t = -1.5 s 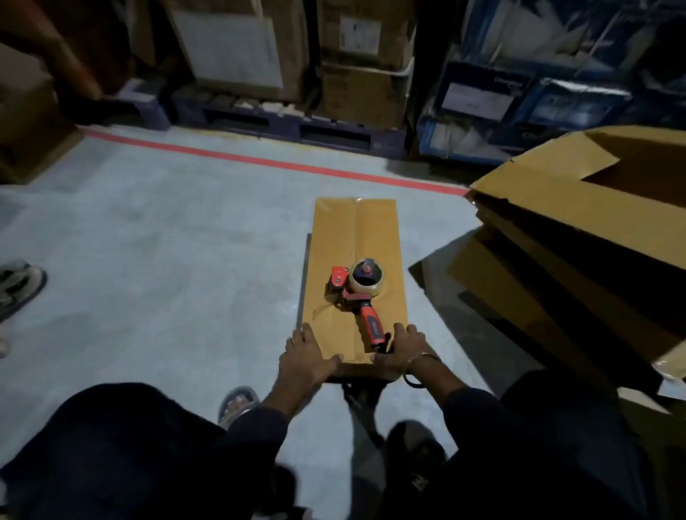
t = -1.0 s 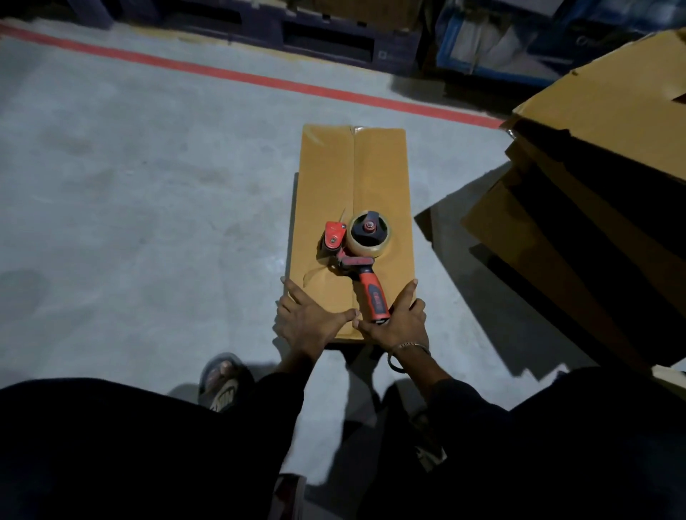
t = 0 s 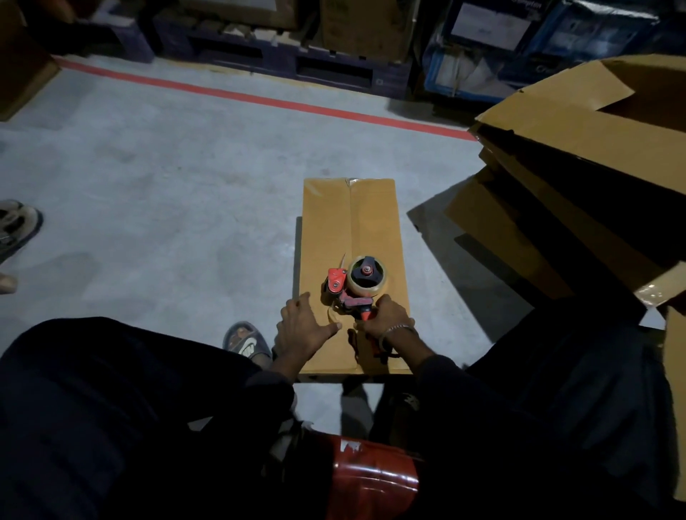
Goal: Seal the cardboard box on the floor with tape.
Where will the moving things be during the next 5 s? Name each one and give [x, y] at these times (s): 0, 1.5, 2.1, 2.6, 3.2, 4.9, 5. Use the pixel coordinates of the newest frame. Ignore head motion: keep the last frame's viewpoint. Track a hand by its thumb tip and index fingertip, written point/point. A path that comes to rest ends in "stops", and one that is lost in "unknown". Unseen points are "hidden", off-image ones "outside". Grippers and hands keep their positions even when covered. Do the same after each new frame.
red and black tape dispenser: [357, 292] [406, 217] [410, 189] [438, 172] [400, 179] hidden hidden
left hand: [343, 325]/[309, 300] [357, 209]/[333, 192] [356, 170]/[364, 208] [362, 198]/[370, 199] [341, 172]/[349, 170] [349, 164]/[351, 163] [350, 162]/[351, 160]
right hand: [352, 326]/[378, 312] [416, 229]/[416, 247] [421, 210]/[423, 217] [441, 211]/[441, 208] [398, 210]/[416, 224] unknown

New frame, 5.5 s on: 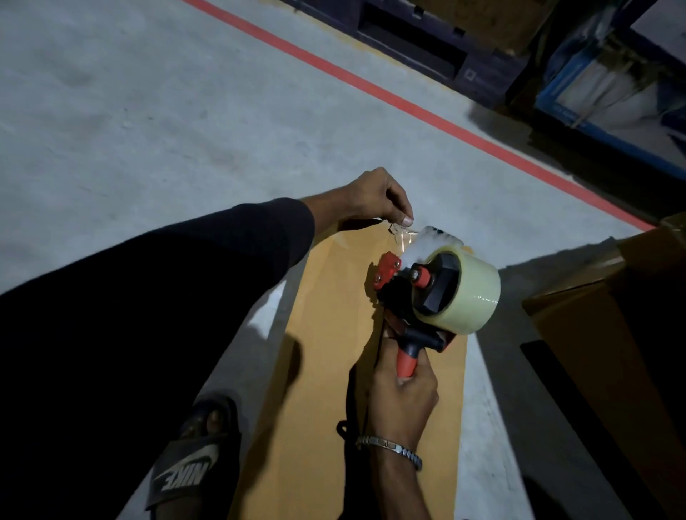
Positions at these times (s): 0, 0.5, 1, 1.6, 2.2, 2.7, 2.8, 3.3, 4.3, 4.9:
long closed cardboard box: [359, 381] [359, 381] [359, 381] [359, 381] [352, 379] [348, 353] [349, 354] [351, 349] [354, 336] [378, 286]
red and black tape dispenser: hidden [413, 300] [412, 298] [393, 374] [387, 362] [372, 326] [371, 324] [363, 419] [358, 508] [390, 418]
left hand: [405, 224]/[407, 217] [396, 222]/[403, 219] [405, 232]/[403, 228] [407, 228]/[404, 229] [372, 280]/[396, 252] [339, 275]/[376, 239] [339, 276]/[374, 239] [354, 271]/[375, 240] [280, 516]/[334, 420] [332, 394]/[363, 335]

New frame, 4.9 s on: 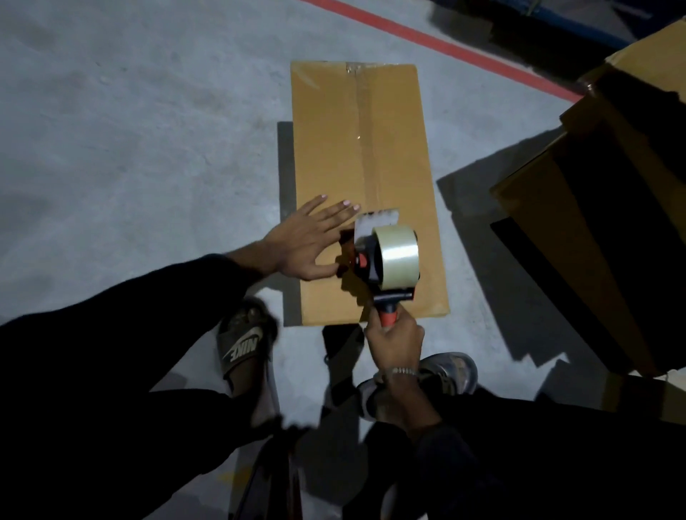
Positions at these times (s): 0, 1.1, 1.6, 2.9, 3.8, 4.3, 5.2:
long closed cardboard box: [366, 188] [371, 152] [371, 155] [375, 164] [374, 161] [377, 168] [391, 164]
red and black tape dispenser: [386, 266] [400, 250] [402, 281] [418, 326] [399, 342] [397, 332] [396, 319]
left hand: [342, 261]/[358, 217] [362, 223]/[383, 193] [362, 219]/[385, 192] [360, 300]/[393, 259] [364, 294]/[394, 262] [404, 264]/[401, 251] [419, 322]/[392, 283]
right hand: [371, 301]/[379, 317] [383, 291]/[390, 312] [385, 328]/[396, 349] [392, 369]/[399, 384] [393, 397]/[405, 400] [389, 384]/[394, 391] [363, 363]/[366, 370]

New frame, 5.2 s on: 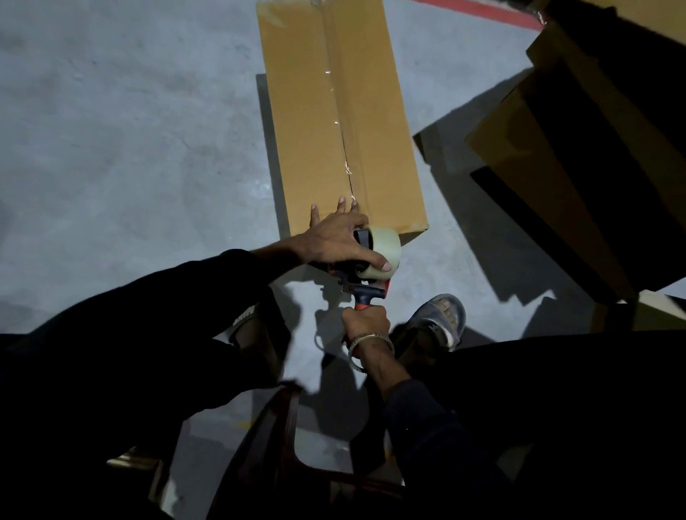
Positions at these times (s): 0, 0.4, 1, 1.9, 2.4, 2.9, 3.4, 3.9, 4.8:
long closed cardboard box: [338, 118] [340, 124] [340, 126] [336, 124] [342, 128] [365, 162] [370, 146] stops
red and black tape dispenser: [371, 268] [353, 282] [405, 290] [440, 172] [449, 183] [385, 262] [332, 237] [306, 200] [248, 154]
left hand: [387, 266]/[366, 236] [379, 264]/[359, 241] [361, 257]/[359, 211] [367, 245]/[361, 194] [366, 244]/[335, 188] [315, 232]/[249, 213] [278, 201]/[229, 174] [268, 225]/[286, 245] [218, 179]/[216, 181]
right hand: [344, 311]/[348, 317] [331, 320]/[330, 326] [391, 315]/[392, 322] [400, 204]/[418, 218] [401, 219]/[413, 231] [352, 290]/[358, 302] [292, 275]/[305, 293] [280, 264]/[296, 274] [248, 205]/[267, 222]

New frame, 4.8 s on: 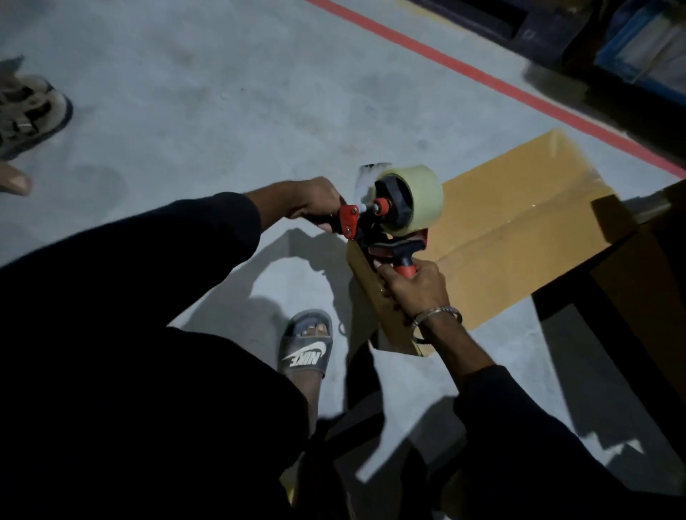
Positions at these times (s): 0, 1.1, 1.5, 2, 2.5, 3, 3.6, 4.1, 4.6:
red and black tape dispenser: [392, 214] [404, 266] [412, 268] [418, 267] [417, 266] [395, 273] [435, 343] [432, 351] [463, 390]
left hand: [340, 224]/[341, 226] [350, 227]/[348, 226] [340, 236]/[356, 231] [339, 225]/[344, 229] [340, 239]/[365, 234] [332, 242]/[374, 221] [350, 256]/[371, 235] [385, 295]/[392, 283] [389, 304]/[393, 284]
right hand: [375, 261]/[384, 282] [394, 309]/[408, 322] [400, 308]/[407, 315] [401, 310]/[406, 314] [397, 308]/[403, 313] [395, 318]/[408, 328] [437, 383]/[452, 400] [437, 388]/[452, 408] [465, 440]/[480, 459]

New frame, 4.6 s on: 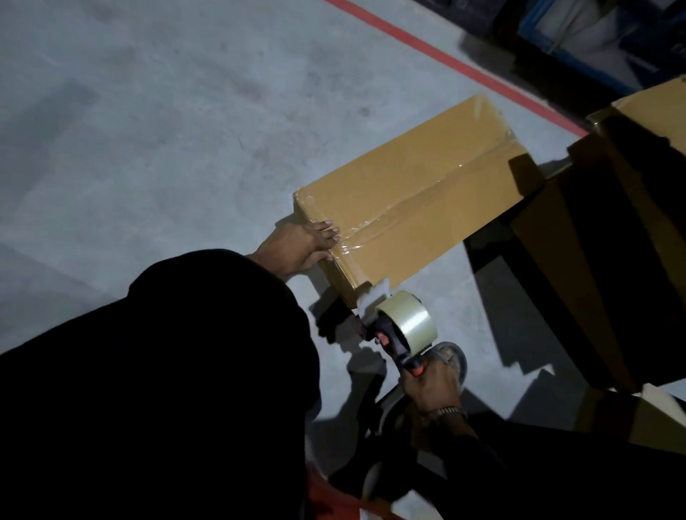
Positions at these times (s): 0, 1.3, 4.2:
long closed cardboard box: [416, 196] [419, 196] [435, 210]
red and black tape dispenser: [400, 329] [390, 343] [480, 295]
left hand: [332, 258]/[336, 241] [352, 284]/[363, 269] [355, 234]/[355, 205]
right hand: [402, 371]/[414, 384] [406, 386]/[410, 393] [472, 334]/[480, 343]

